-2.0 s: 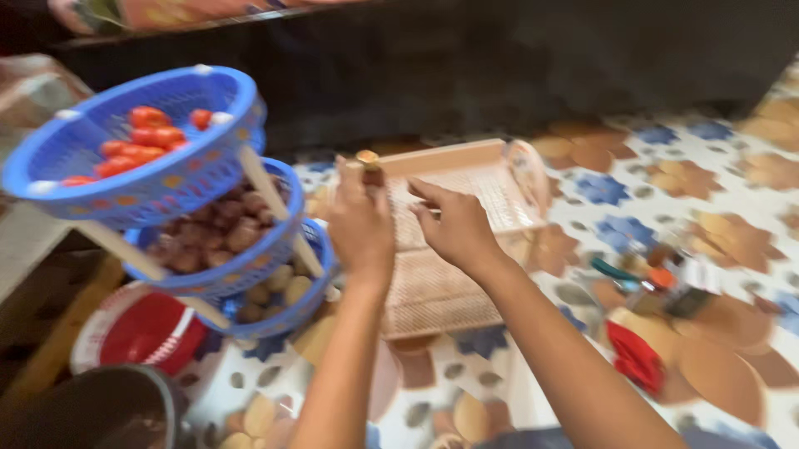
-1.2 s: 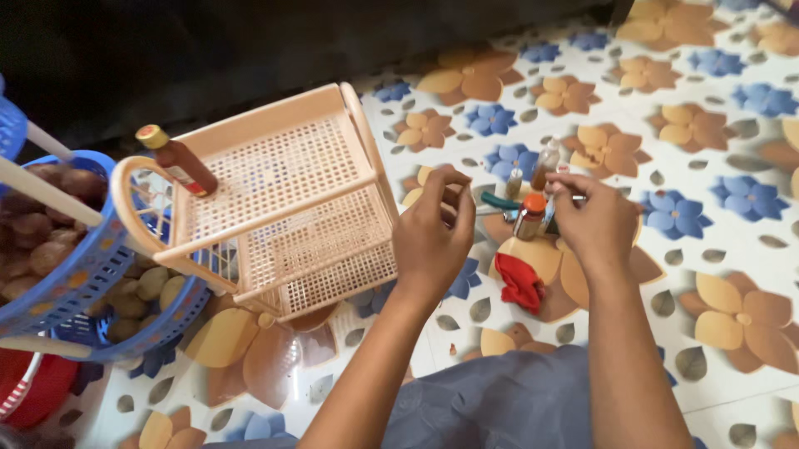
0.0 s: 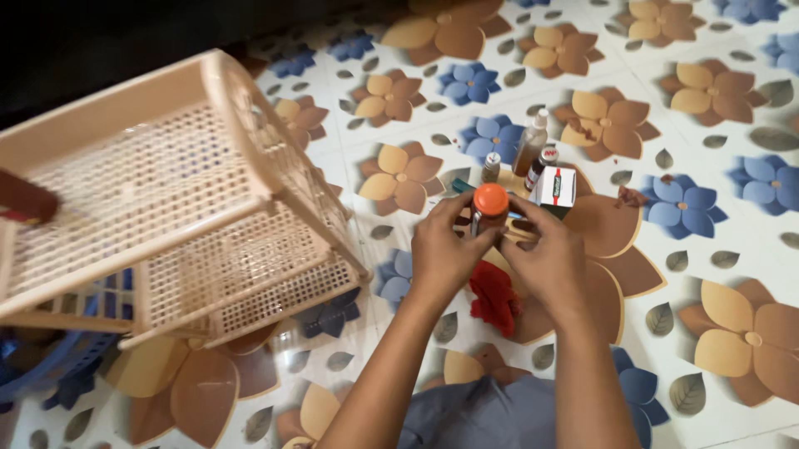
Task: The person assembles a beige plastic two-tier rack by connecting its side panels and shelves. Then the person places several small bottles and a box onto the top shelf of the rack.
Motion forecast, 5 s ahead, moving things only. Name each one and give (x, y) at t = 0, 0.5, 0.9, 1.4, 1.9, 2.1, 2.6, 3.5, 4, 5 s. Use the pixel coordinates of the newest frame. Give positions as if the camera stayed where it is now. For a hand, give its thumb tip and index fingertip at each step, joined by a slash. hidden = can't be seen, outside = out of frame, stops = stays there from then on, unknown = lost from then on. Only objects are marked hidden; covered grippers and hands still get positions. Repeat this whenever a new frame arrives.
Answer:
jar with orange lid: (488, 213) (367, 247) (76, 303) (20, 170) (68, 127) (74, 127) (87, 145) stops
white and green medicine box: (556, 192) (556, 192) (556, 192) (556, 192) (556, 192) (556, 192) (556, 192) (556, 192) (564, 200) (430, 250)
left hand: (501, 230)/(479, 194) (382, 301)/(336, 230) (82, 370)/(26, 276) (4, 322)/outside (21, 320)/outside (29, 322)/outside (59, 327)/(29, 291) (452, 232)/(453, 228) (591, 208)/(553, 175) (386, 257)/(366, 214)
right hand: (502, 238)/(514, 196) (393, 294)/(410, 220) (113, 353)/(133, 239) (6, 215)/(47, 138) (70, 176)/(105, 122) (86, 184)/(121, 134) (239, 150)/(241, 121) (613, 209)/(615, 199) (609, 217)/(613, 183) (447, 281)/(448, 211)

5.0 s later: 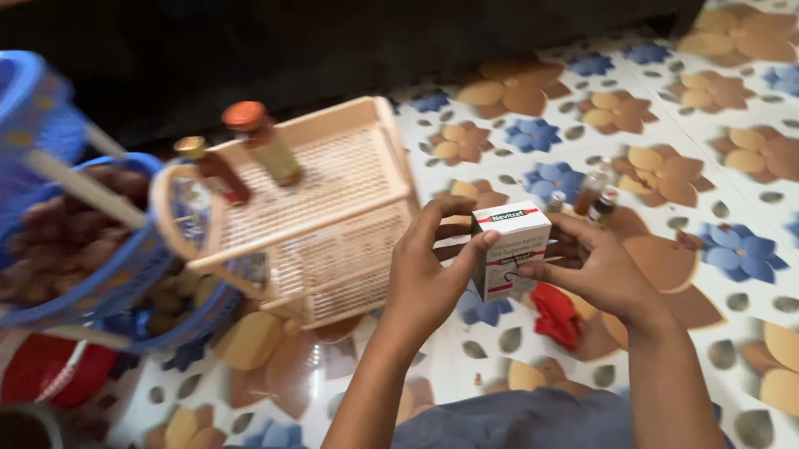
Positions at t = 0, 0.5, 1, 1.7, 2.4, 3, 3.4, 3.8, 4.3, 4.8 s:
white and green medicine box: (509, 249) (346, 131) stops
small dark bottle with white cap: (602, 207) (602, 207) (602, 207) (602, 207) (602, 207) (613, 207) (608, 208) (567, 226) (368, 294) (318, 260)
left hand: (491, 237)/(475, 207) (241, 230)/(240, 231) (243, 227)/(244, 245) (361, 252)/(349, 238) (545, 237)/(542, 227) (603, 209)/(602, 192) (605, 218)/(599, 197) (544, 251)/(546, 241) (327, 310)/(327, 303) (265, 289)/(272, 277)
right hand: (525, 273)/(526, 220) (342, 155)/(376, 105) (344, 144)/(363, 96) (573, 216)/(562, 201) (623, 223)/(639, 209) (607, 216)/(627, 198) (605, 220)/(631, 197) (562, 241)/(579, 208) (355, 319)/(369, 279) (302, 274)/(321, 244)

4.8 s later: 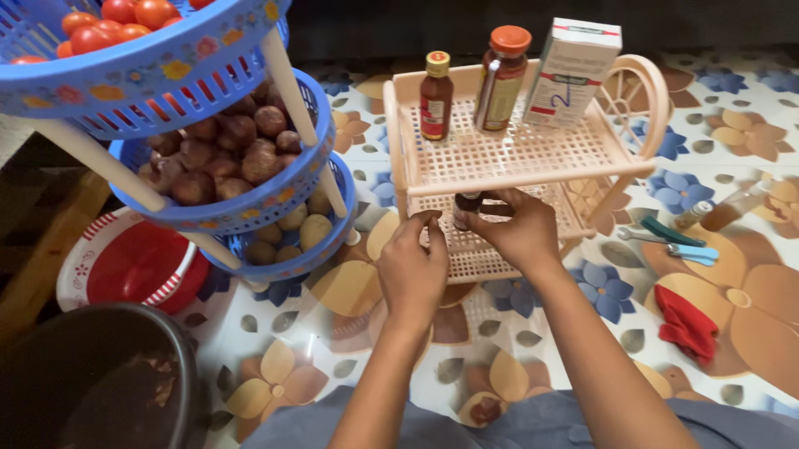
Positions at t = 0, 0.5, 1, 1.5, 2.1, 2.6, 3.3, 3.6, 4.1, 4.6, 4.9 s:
small dark bottle with white cap: (466, 210) (440, 206) (428, 210) stops
clear spray bottle of amber liquid: (737, 205) (737, 205) (737, 205) (737, 205) (737, 205) (737, 205) (746, 194) (774, 201) (663, 260) (508, 265) (494, 227)
left hand: (433, 225)/(435, 215) (427, 228)/(426, 209) (452, 246)/(447, 233) (570, 272)/(563, 265) (688, 239)/(679, 228) (732, 209)/(730, 187) (764, 196)/(747, 180) (783, 206)/(769, 188) (691, 264)/(670, 242) (483, 250)/(474, 234) (448, 249)/(445, 233)
right hand: (459, 220)/(475, 193) (433, 217)/(456, 189) (538, 237)/(547, 232) (702, 264)/(701, 264) (738, 251)/(735, 253) (762, 247)/(758, 246) outside/(795, 249) (797, 241)/outside (659, 281)/(650, 240) (506, 262)/(508, 230) (487, 212)/(495, 194)

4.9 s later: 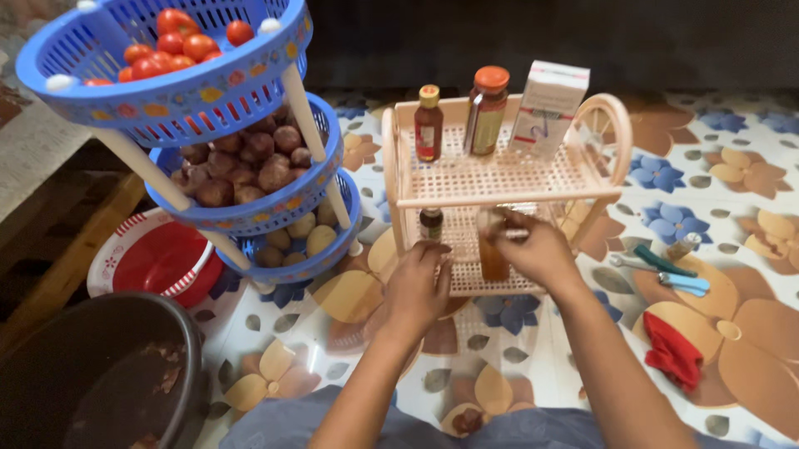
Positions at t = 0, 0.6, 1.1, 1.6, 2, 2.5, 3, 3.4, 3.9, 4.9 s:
clear spray bottle of amber liquid: (492, 246) (479, 232) (495, 248) (550, 248) (477, 145) (411, 139) (408, 138) (414, 118) (413, 109) (421, 151)
left hand: (448, 264)/(446, 250) (444, 262)/(445, 259) (442, 258)/(442, 255) (418, 218)/(414, 206) (404, 195)/(400, 179) (366, 193)/(361, 177) (392, 177)/(379, 160) (450, 116)/(388, 75) (442, 110)/(409, 86) (672, 215)/(678, 203)
right hand: (486, 232)/(495, 215) (481, 217)/(497, 202) (499, 220)/(501, 236) (547, 230)/(557, 211) (480, 144)/(499, 110) (414, 161)/(440, 116) (506, 145)/(510, 123) (470, 107)/(503, 66) (478, 100)/(496, 72) outside/(793, 189)

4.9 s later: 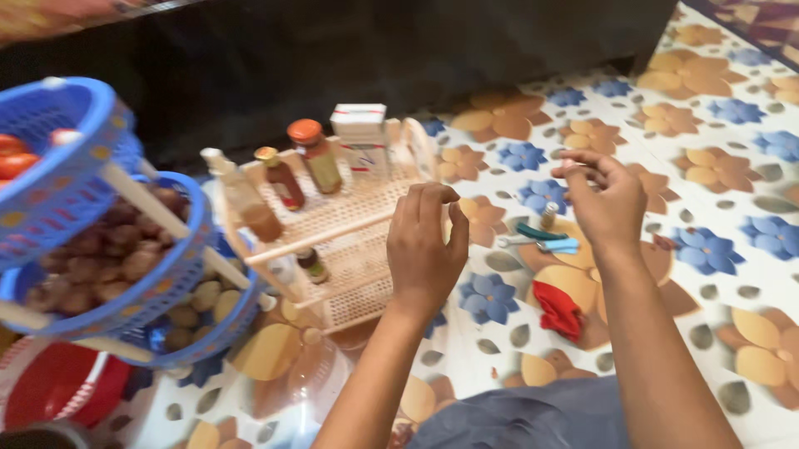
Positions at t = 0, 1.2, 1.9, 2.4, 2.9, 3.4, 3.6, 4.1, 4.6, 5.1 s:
small glass vial with white top: (548, 216) (556, 210) (494, 264) (365, 271) (341, 261) stops
small silver wrench: (519, 242) (519, 242) (519, 242) (519, 242) (519, 242) (519, 242) (519, 242) (519, 242) (525, 248) (494, 284)
left hand: (454, 206)/(450, 196) (558, 215)/(552, 202) (501, 270)/(487, 256) (328, 296)/(324, 291) (301, 296)/(298, 289) (437, 279)/(432, 270) (495, 262)/(490, 255) (517, 241)/(515, 233) (508, 250)/(503, 241) (472, 288)/(469, 279)
right hand: (568, 163)/(564, 154) (573, 231)/(577, 215) (507, 280)/(500, 257) (364, 284)/(374, 257) (347, 271)/(351, 245) (467, 250)/(464, 239) (522, 226)/(520, 219) (553, 239)/(550, 230) (547, 246)/(545, 237) (513, 284)/(510, 270)

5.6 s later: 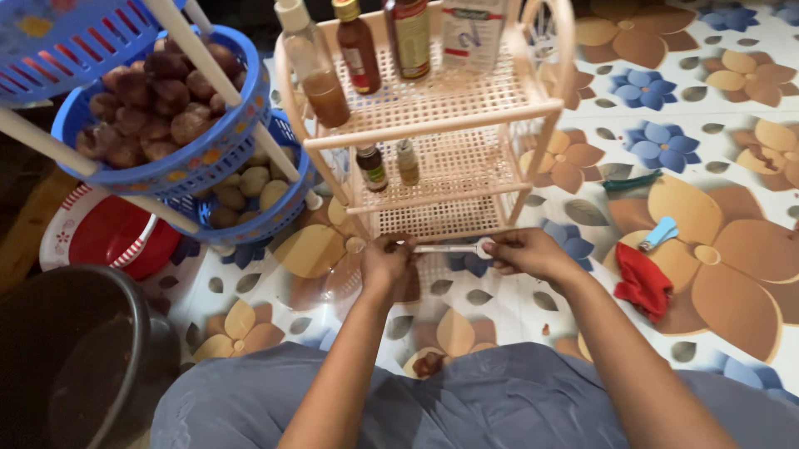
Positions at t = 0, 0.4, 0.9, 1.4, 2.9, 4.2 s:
small silver wrench: (446, 248) (431, 233) (434, 226) stops
light blue nail clipper: (659, 233) (659, 233) (659, 233) hidden (642, 241) (497, 186)
dark green curved tool: (630, 182) (630, 182) (630, 182) (630, 182) (613, 216) (437, 179)
left hand: (413, 239)/(411, 239) (390, 227)/(391, 219) (402, 234)/(396, 222) (515, 259)/(516, 254) (593, 213)/(582, 211) (414, 171)/(405, 174)
right hand: (487, 247)/(489, 249) (468, 219)/(468, 227) (488, 230)/(484, 216) (600, 233)/(598, 218) (642, 257)/(640, 232) (484, 193)/(507, 174)

